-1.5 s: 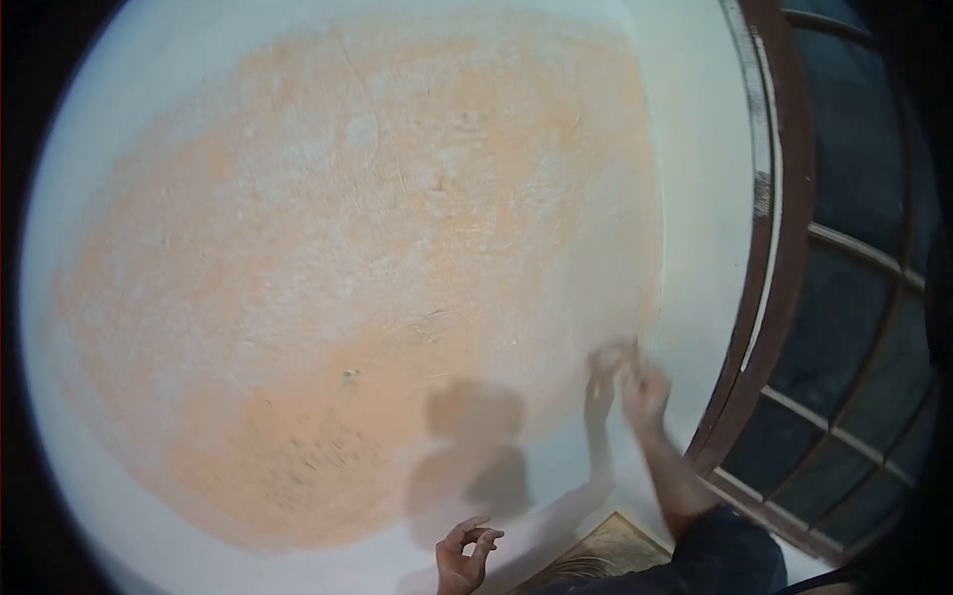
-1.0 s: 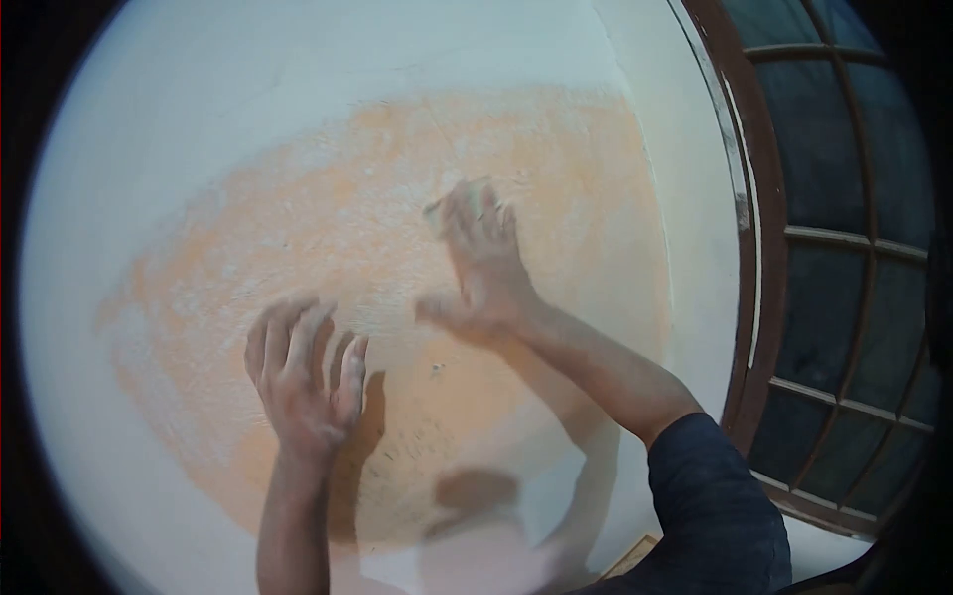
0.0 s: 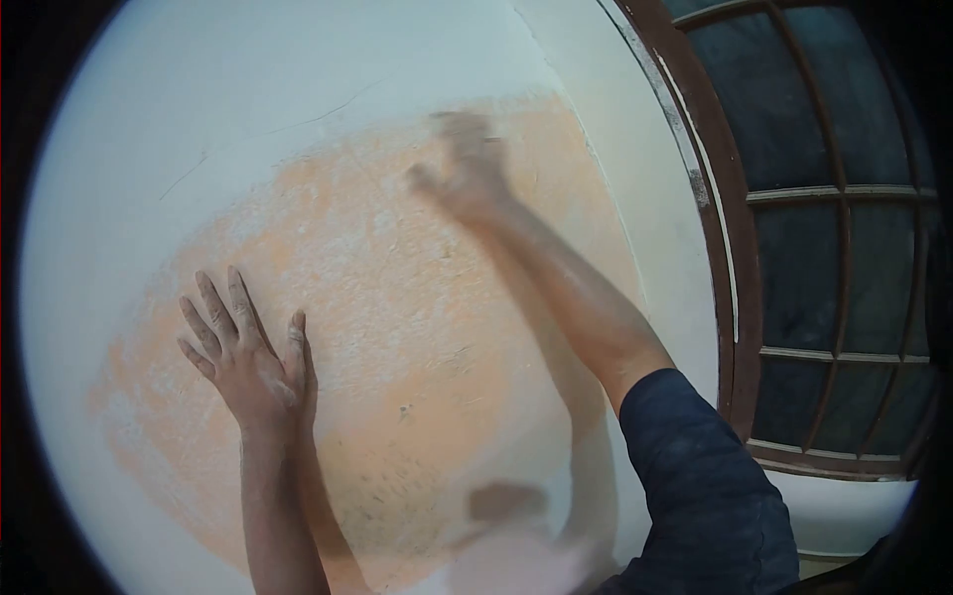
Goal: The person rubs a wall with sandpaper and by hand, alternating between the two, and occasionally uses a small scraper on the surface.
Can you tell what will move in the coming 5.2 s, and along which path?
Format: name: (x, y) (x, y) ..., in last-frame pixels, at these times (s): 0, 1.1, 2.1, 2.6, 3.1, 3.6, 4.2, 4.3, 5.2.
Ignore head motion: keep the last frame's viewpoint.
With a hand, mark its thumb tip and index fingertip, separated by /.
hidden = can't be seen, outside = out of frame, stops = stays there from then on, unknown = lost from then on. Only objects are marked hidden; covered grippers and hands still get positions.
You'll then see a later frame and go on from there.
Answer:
small folded piece of sandpaper: (465, 128) (548, 111) (470, 124) (370, 144) (245, 200) (93, 347) (147, 317) (245, 184) (563, 186)
left hand: (291, 316)/(234, 270) (423, 202)/(375, 159) (319, 326)/(277, 272) (115, 431)/(85, 398) unknown
right hand: (411, 172)/(447, 116) (501, 143)/(535, 99) (390, 186)/(434, 110) (310, 238)/(339, 135) (200, 322)/(214, 206) (114, 454)/(83, 360) (173, 426)/(135, 340) (217, 270)/(229, 176) (542, 253)/(544, 193)

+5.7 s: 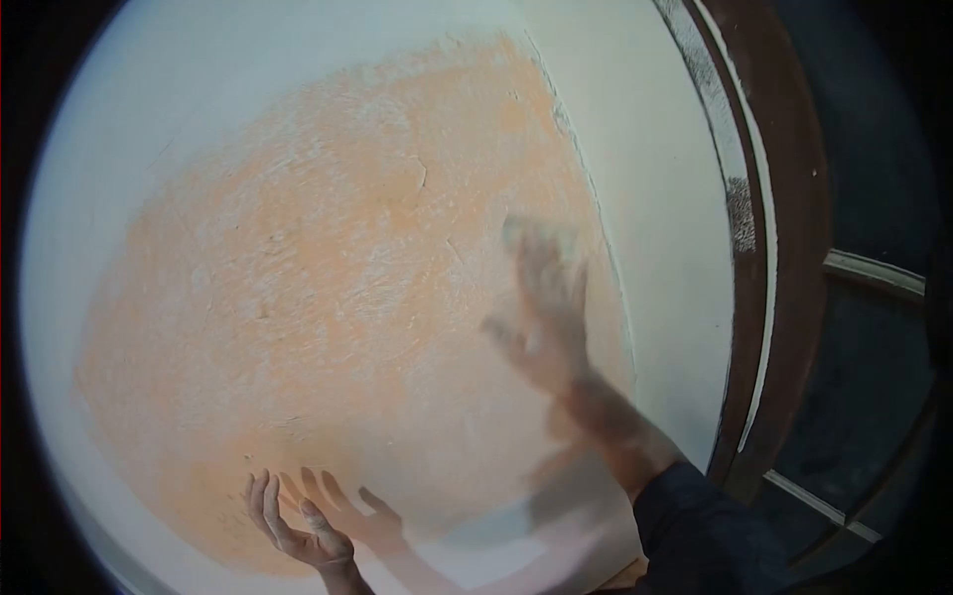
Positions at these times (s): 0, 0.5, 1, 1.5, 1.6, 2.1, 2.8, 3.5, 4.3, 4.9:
small folded piece of sandpaper: (541, 238) (527, 244) (455, 365) (396, 464) (405, 504) (187, 449) (102, 401) (145, 389) (279, 225) (332, 96)
left hand: (305, 500)/(269, 473) (321, 513)/(269, 489) (315, 558)/(280, 545) (274, 582)/(261, 568) (271, 584)/(258, 569) (222, 558)/(207, 528) (125, 468)/(105, 412) (198, 454)/(150, 400) (349, 280)/(289, 227) (402, 146)/(339, 101)
right hand: (468, 332)/(513, 240) (456, 343)/(494, 254) (416, 434)/(440, 370) (363, 505)/(385, 452) (374, 544)/(378, 501) (201, 496)/(181, 443) (132, 438)/(110, 404) (140, 409)/(103, 327) (442, 229)/(444, 123) (540, 190)/(528, 126)

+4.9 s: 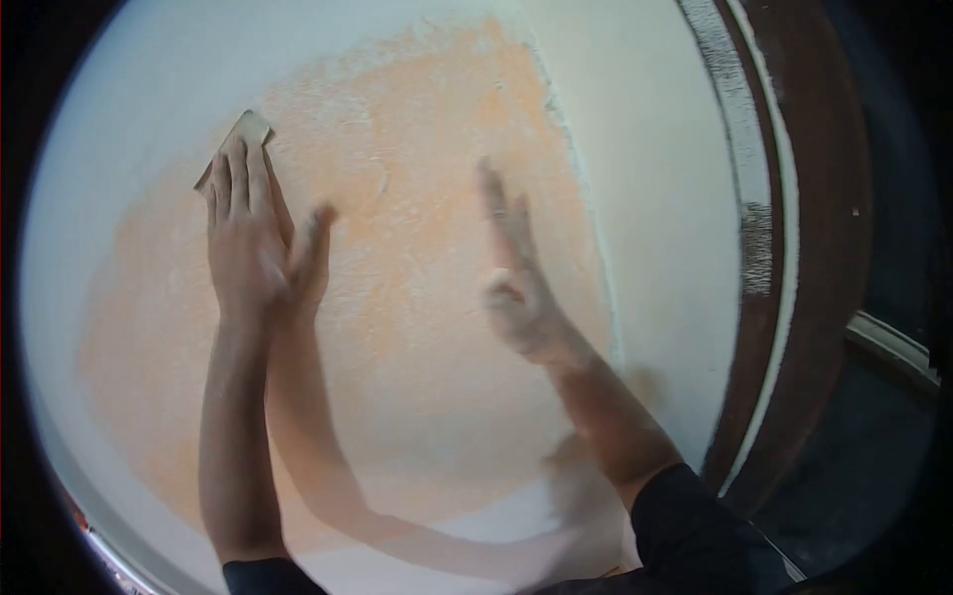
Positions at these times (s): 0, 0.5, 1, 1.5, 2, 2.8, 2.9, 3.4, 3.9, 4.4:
small folded piece of sandpaper: (235, 147) (217, 246) (178, 232) (133, 287) (89, 329) (129, 317) (96, 320) (108, 306) (140, 349) (115, 316)
left hand: (323, 200)/(251, 145) (314, 299)/(251, 226) (248, 317)/(208, 238) (184, 342)/(141, 288) (142, 364)/(103, 324) (162, 367)/(127, 328) (123, 334)/(98, 319) (160, 314)/(120, 290) (204, 396)/(145, 348) (153, 357)/(122, 319)
right hand: (472, 296)/(486, 169) (272, 380)/(246, 209) (149, 281)/(181, 150) (170, 327)/(156, 198) (120, 329)/(119, 237) (130, 305)/(126, 224) (148, 258)/(146, 176) (181, 211)/(185, 138) (171, 246)/(175, 160) (138, 286)/(132, 218)

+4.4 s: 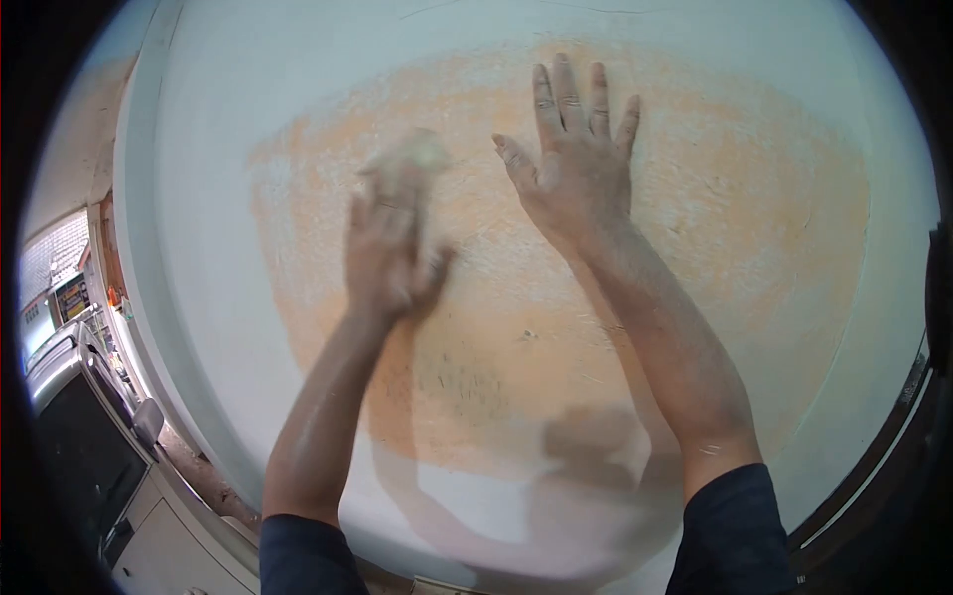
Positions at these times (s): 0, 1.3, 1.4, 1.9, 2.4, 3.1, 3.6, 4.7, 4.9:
small folded piece of sandpaper: (405, 158) (357, 130) (335, 143) (360, 103) (450, 87) (410, 81) (502, 125) (459, 151) (423, 115)
left hand: (445, 238)/(414, 167) (430, 169)/(369, 122) (411, 150)/(344, 128) (432, 120)/(380, 105) (486, 198)/(471, 110) (487, 135)/(409, 76) (522, 220)/(495, 123) (486, 244)/(461, 148) (480, 194)/(430, 129)
right hand: (493, 151)/(537, 76) (574, 103)/(606, 41) (578, 102)/(610, 43) (578, 99)/(601, 39) (578, 103)/(590, 48) (570, 106)/(593, 47) (570, 106)/(593, 47) (583, 92)/(605, 43) (596, 92)/(609, 45)

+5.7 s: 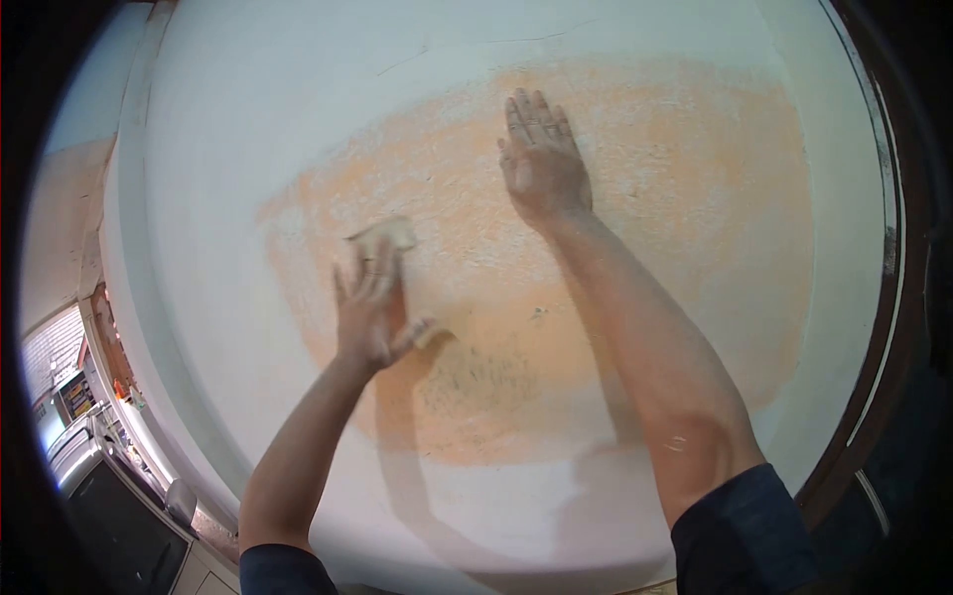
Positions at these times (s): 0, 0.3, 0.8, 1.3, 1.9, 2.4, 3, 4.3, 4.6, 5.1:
small folded piece of sandpaper: (381, 238) (365, 233) (393, 227) (323, 212) (392, 231) (268, 232) (304, 213) (333, 217) (384, 214) (384, 190)
left hand: (412, 296)/(366, 234) (405, 287)/(356, 237) (422, 294)/(386, 227) (384, 214)/(330, 208) (433, 291)/(404, 232) (315, 259)/(294, 232) (331, 223)/(295, 204) (398, 258)/(369, 206) (433, 256)/(390, 196) (441, 237)/(391, 182)
right hand: (504, 141)/(513, 99) (501, 144)/(511, 99) (495, 150)/(510, 103) (490, 154)/(509, 103) (486, 157)/(508, 105) (483, 156)/(508, 99) (483, 162)/(505, 105) stops

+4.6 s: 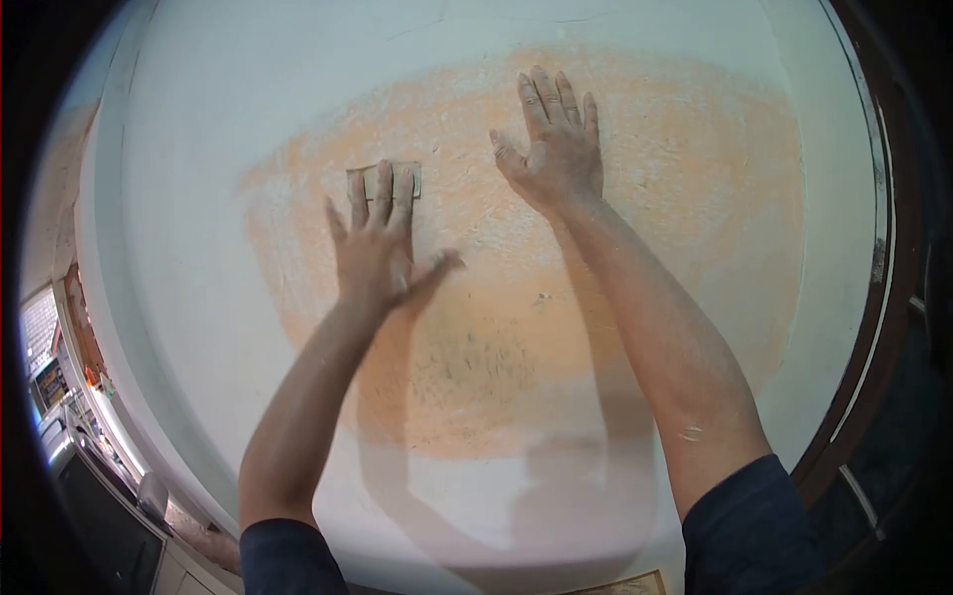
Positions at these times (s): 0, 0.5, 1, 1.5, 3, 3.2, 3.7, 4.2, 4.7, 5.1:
small folded piece of sandpaper: (384, 181) (385, 156) (266, 186) (305, 216) (487, 218) (328, 164) (372, 272) (363, 326) (491, 526) (448, 530)
left hand: (434, 230)/(392, 162) (444, 210)/(393, 148) (323, 198)/(276, 177) (359, 283)/(322, 217) (496, 312)/(491, 215) (390, 231)/(356, 175) (378, 300)/(355, 266) (362, 346)/(363, 347) (492, 538)/(494, 531) (448, 544)/(441, 535)
right hand: (501, 134)/(525, 75) (499, 136)/(523, 77) (499, 135)/(525, 78) (497, 132)/(525, 76) (508, 122)/(524, 77) (505, 128)/(523, 80) (509, 127)/(538, 77) (499, 141)/(526, 82) (413, 210)/(437, 136) (343, 256)/(343, 188)

